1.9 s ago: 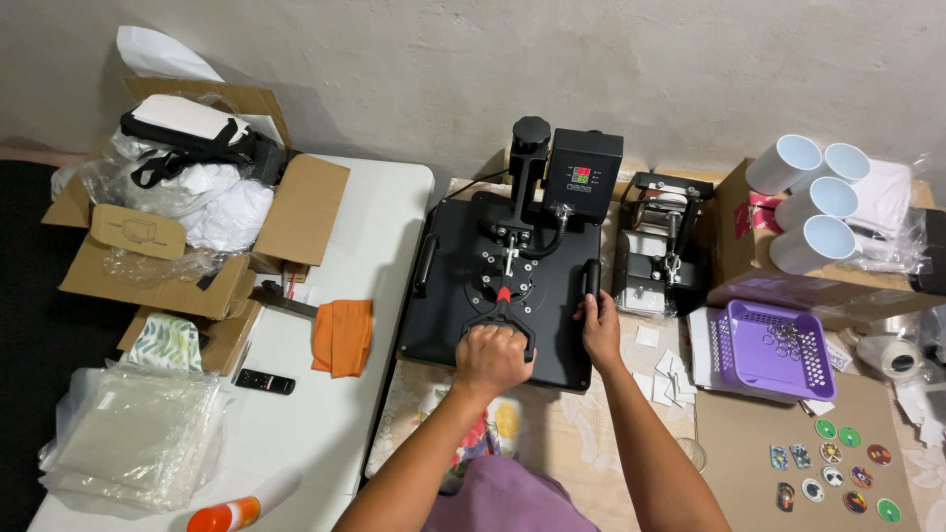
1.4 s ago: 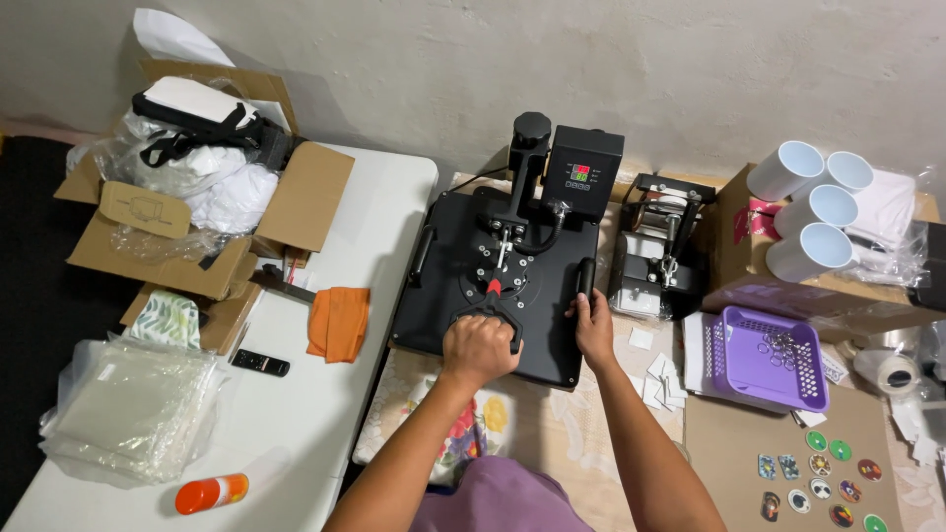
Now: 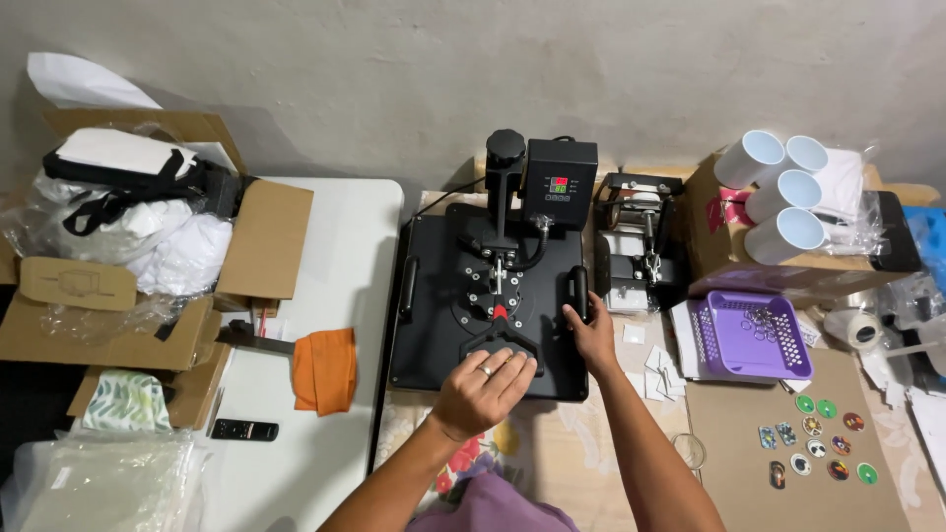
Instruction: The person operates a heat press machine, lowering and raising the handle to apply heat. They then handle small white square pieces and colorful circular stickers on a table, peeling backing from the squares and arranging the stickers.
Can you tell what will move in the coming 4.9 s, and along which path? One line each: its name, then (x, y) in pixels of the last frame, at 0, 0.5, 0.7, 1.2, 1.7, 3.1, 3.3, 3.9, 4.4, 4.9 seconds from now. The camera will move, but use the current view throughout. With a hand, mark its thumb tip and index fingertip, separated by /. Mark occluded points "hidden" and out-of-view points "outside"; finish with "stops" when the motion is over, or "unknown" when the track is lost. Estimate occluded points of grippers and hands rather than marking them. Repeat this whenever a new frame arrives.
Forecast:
black swing-away heat press: (494, 285) (502, 281) (505, 280) (503, 283) (503, 282) (412, 209) stops
brown Teflon sheet: hidden hidden hidden hidden hidden (517, 331) (517, 331) (489, 331) (497, 333) (512, 406)
left hand: (526, 362)/(532, 362) (543, 200)/(542, 187) (543, 169)/(537, 151) (533, 152)/(528, 135) (527, 169)/(515, 140) (400, 418)/(392, 415) (407, 414)/(398, 412) (395, 384)/(391, 386) (401, 366)/(399, 367) (361, 439)/(360, 435)
right hand: (566, 305)/(582, 290) (571, 296)/(584, 279) (572, 296)/(585, 280) (572, 298)/(585, 282) (574, 298)/(582, 283) (363, 276)/(366, 271) (368, 279)/(369, 275) (580, 383)/(597, 388) (581, 380)/(588, 390) (657, 428)/(653, 437)

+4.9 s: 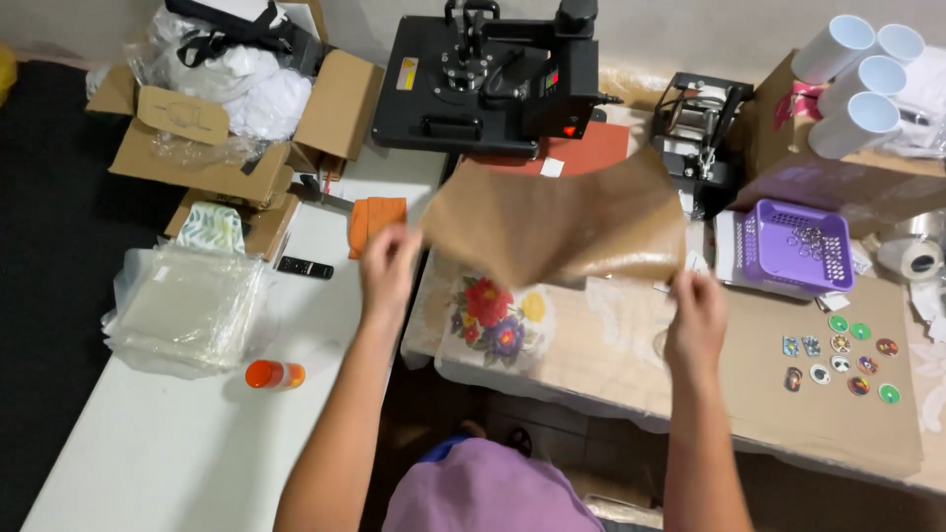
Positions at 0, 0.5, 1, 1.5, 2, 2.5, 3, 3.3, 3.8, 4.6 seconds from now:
brown Teflon sheet: (553, 219) (510, 372) (516, 314) (532, 328) (518, 328) (517, 335) (551, 303) (514, 298) (516, 292) (503, 312)
left hand: (418, 234)/(416, 236) (408, 401)/(412, 403) (500, 197)/(502, 207) (450, 350)/(442, 360) (443, 269)/(427, 276) (436, 332)/(438, 334) (412, 266)/(420, 238) (421, 281)/(414, 260) (397, 304)/(419, 316) (419, 284)/(401, 298)
right hand: (682, 274)/(677, 285) (606, 424)/(609, 434) (591, 213)/(589, 208) (622, 379)/(647, 379) (586, 380)/(602, 389) (603, 369)/(606, 384) (685, 307)/(682, 287) (607, 331)/(603, 312) (625, 329)/(643, 311) (595, 307)/(604, 317)

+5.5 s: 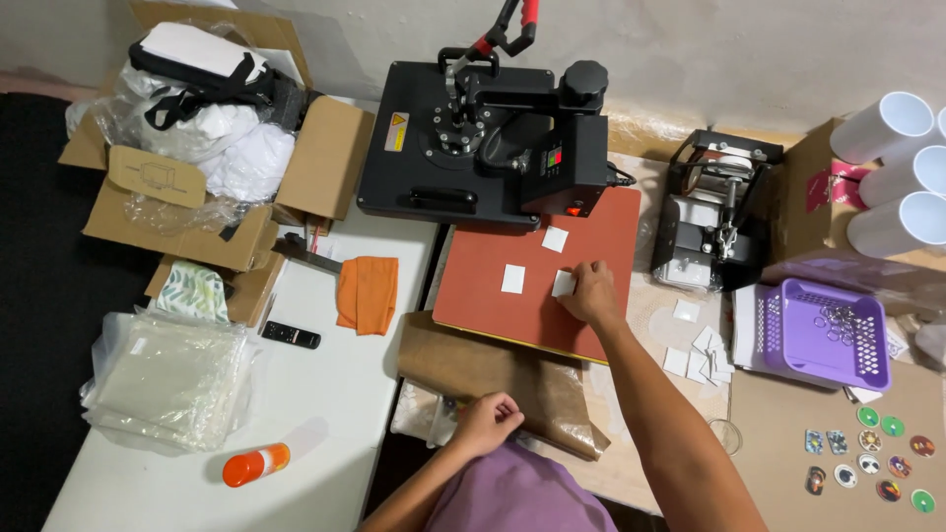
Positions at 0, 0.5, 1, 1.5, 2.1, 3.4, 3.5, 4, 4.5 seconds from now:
small white square piece: (565, 284) (557, 324) (623, 390) (871, 485) outside outside outside outside outside
left hand: (522, 417)/(518, 412) (541, 384)/(528, 354) (615, 414)/(623, 365) (853, 517)/(849, 452) outside/(901, 482) outside outside outside outside
right hand: (560, 301)/(576, 278) (549, 331)/(558, 324) (626, 389)/(624, 394) (838, 490)/(848, 477) (924, 521)/outside outside outside outside outside

